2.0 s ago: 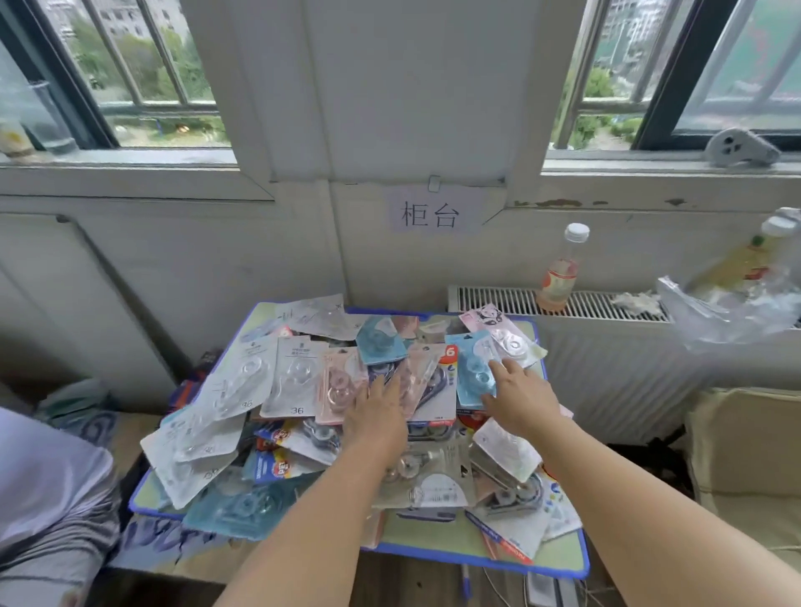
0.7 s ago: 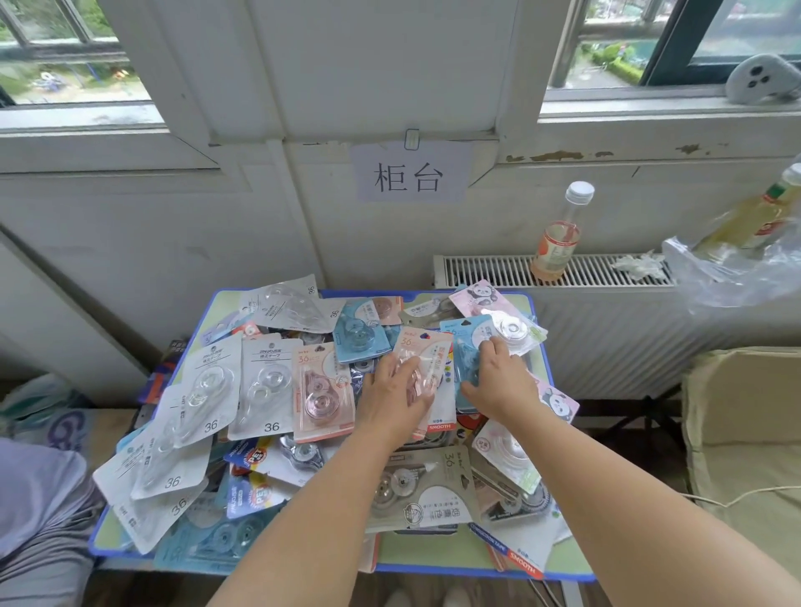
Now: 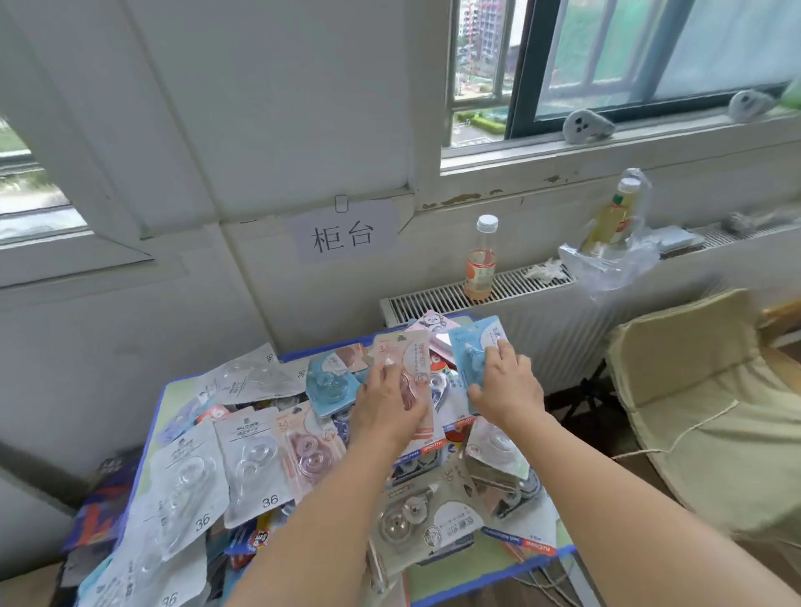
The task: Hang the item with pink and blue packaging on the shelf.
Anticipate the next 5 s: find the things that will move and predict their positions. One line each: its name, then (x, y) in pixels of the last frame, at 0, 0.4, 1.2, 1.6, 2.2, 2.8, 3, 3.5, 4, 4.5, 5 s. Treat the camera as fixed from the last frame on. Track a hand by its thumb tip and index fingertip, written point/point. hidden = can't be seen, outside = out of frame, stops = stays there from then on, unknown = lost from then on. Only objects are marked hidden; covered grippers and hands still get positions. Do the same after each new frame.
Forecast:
peach-pink correction tape pack: (404, 375) (465, 416) hidden hidden hidden hidden hidden hidden hidden hidden hidden
blue correction tape pack: (478, 357) (580, 433) hidden hidden hidden hidden hidden hidden hidden hidden hidden
left hand: (423, 388)/(401, 363) (481, 433)/(470, 395) outside unknown
right hand: (473, 379)/(487, 348) (557, 461)/(592, 429) unknown

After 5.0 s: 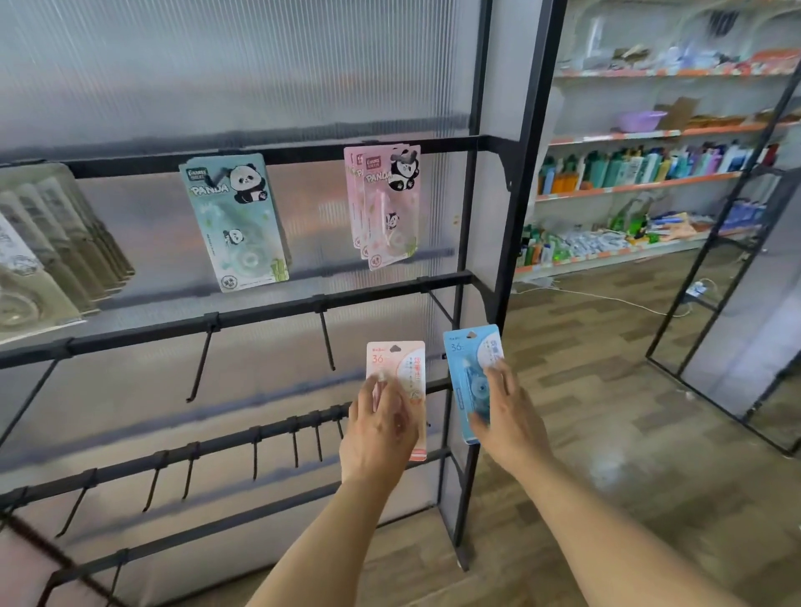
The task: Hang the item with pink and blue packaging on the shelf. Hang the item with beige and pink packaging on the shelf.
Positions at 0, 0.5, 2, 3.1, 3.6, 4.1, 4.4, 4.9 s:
peach-pink correction tape pack: (397, 392) (388, 397) (343, 406) (330, 345) (330, 344) (330, 344) hidden hidden
blue correction tape pack: (476, 379) (460, 362) (443, 340) (443, 340) (443, 340) hidden hidden hidden
left hand: (414, 405)/(389, 370) (407, 412)/(377, 369) (366, 429)/(333, 398) (346, 389)/(323, 347) (311, 465)/(272, 434) outside unknown
right hand: (469, 410)/(483, 365) (453, 388)/(462, 339) (359, 412)/(360, 368) (346, 373)/(349, 328) (324, 450)/(319, 398) outside unknown

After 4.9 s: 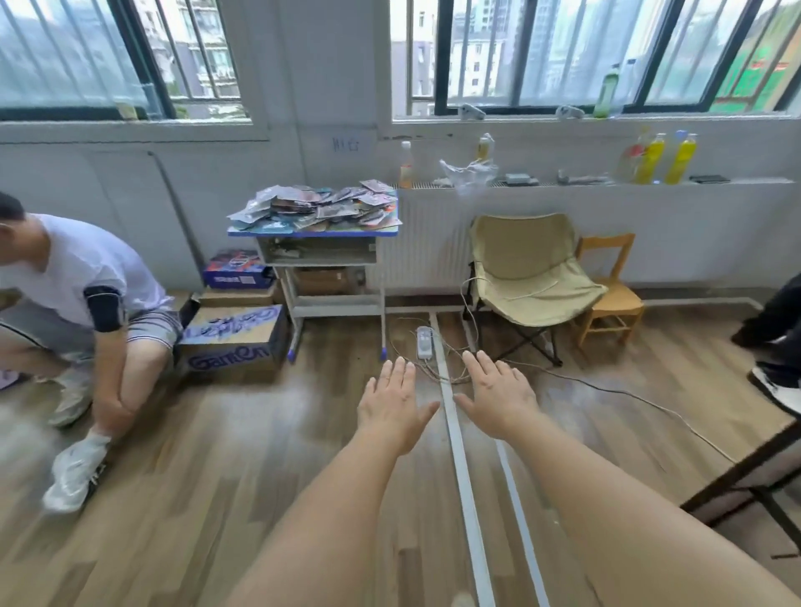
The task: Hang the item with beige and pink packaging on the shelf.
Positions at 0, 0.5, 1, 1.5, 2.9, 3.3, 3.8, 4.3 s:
beige correction tape pack: hidden (337, 210) (337, 210) (337, 210) (345, 216) (345, 213) (352, 198) (383, 199)
pink panda correction tape pack: hidden (377, 199) (377, 199) (377, 199) (378, 200) (381, 197) (386, 197) (412, 199)
left hand: (434, 392)/(407, 355) (384, 277)/(363, 259) (338, 228)/(322, 216) (331, 208)/(322, 199) (338, 214)/(345, 204) (338, 210)/(342, 203) (348, 198)/(346, 189) (381, 198)/(386, 192)
right hand: (452, 389)/(466, 346) (401, 272)/(409, 247) (358, 222)/(365, 206) (353, 202)/(362, 192) (365, 199)/(383, 199) (370, 199)/(385, 196) (375, 200)/(389, 196) (396, 202)/(414, 198)

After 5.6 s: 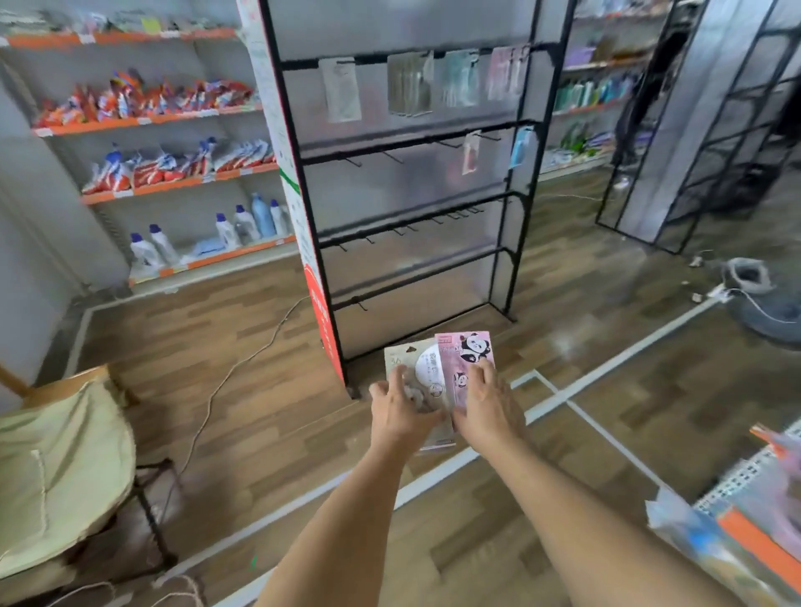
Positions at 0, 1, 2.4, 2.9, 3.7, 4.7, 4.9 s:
beige correction tape pack: (419, 386) (498, 263) (509, 151) (497, 142) (482, 130) (444, 124) (425, 111)
pink panda correction tape pack: (467, 370) (561, 260) (563, 123) (547, 77) (533, 72) (519, 73) (519, 73)
left hand: (441, 411)/(411, 368) (512, 259)/(497, 230) (536, 141)/(527, 117) (532, 129)/(523, 105) (517, 119)/(507, 96) (486, 110)/(470, 89) (465, 105)/(449, 79)
right hand: (456, 399)/(467, 362) (543, 270)/(564, 249) (560, 130)/(566, 109) (553, 85)/(558, 62) (542, 78)/(545, 58) (487, 98)/(486, 77) (465, 90)/(467, 62)

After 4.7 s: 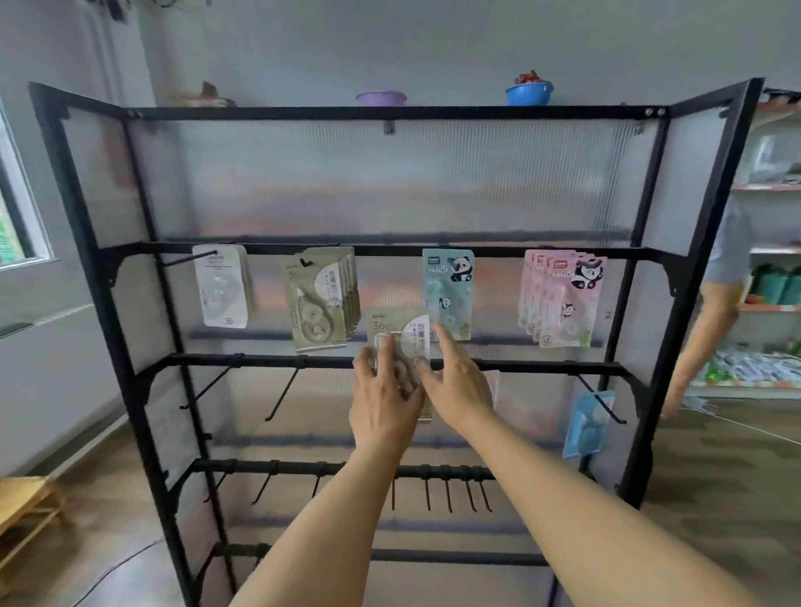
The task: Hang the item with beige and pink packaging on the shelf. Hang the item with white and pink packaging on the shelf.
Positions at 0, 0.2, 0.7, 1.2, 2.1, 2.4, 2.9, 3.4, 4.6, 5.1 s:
beige correction tape pack: (400, 354) (365, 329) (330, 297) (336, 301) (348, 288) (345, 293) (336, 297) (336, 297) hidden hidden
left hand: (423, 378)/(389, 330) (368, 359)/(334, 308) (321, 333)/(285, 278) (322, 325)/(291, 277) (329, 316)/(309, 272) (328, 336)/(308, 286) (280, 450)/(259, 404) outside unknown
right hand: (418, 357)/(434, 313) (359, 337)/(376, 284) (303, 303)/(320, 262) (309, 297)/(327, 264) (320, 301)/(337, 260) (324, 321)/(336, 273) (299, 439)/(299, 386) outside/(61, 585) unknown

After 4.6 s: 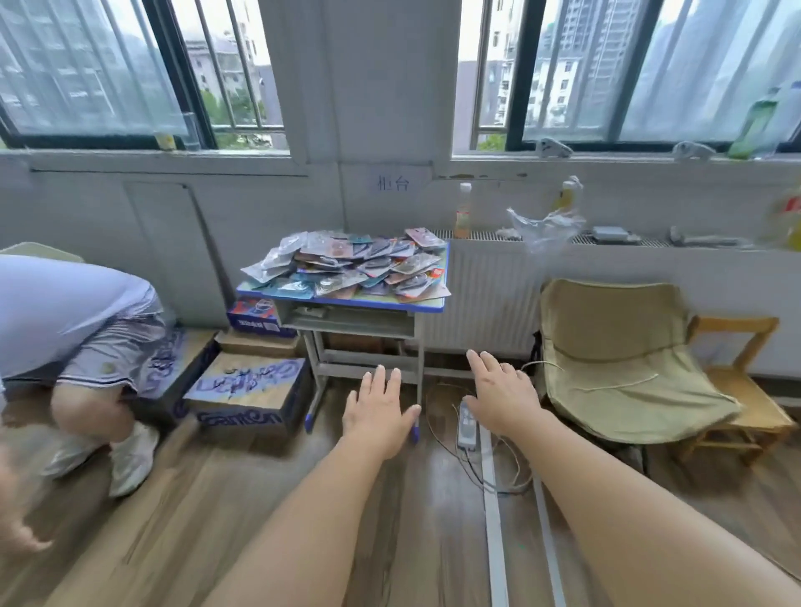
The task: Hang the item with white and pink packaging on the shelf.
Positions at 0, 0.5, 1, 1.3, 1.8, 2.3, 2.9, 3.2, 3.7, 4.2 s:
white correction tape pack: hidden (291, 244) (291, 244) (291, 244) (291, 244) (294, 243) (291, 243) (289, 240) (302, 236) (356, 236)
peach-pink correction tape pack: hidden (338, 249) (338, 249) (338, 249) (338, 249) (335, 249) (337, 249) (337, 250) (345, 241) (395, 245)
left hand: (415, 399)/(393, 363) (357, 316)/(340, 295) (309, 277)/(298, 264) (308, 257)/(296, 246) (296, 243)/(286, 233) (297, 245)/(289, 235) (295, 245)/(287, 235) (289, 242)/(285, 229) (304, 240)/(306, 227) (355, 240)/(363, 229)
right hand: (463, 393)/(471, 346) (390, 304)/(395, 274) (347, 259)/(353, 241) (342, 245)/(347, 235) (332, 247)/(341, 245) (330, 248)/(342, 246) (332, 246)/(345, 244) (331, 248)/(345, 244) (341, 240)/(353, 238) (386, 237)/(402, 243)

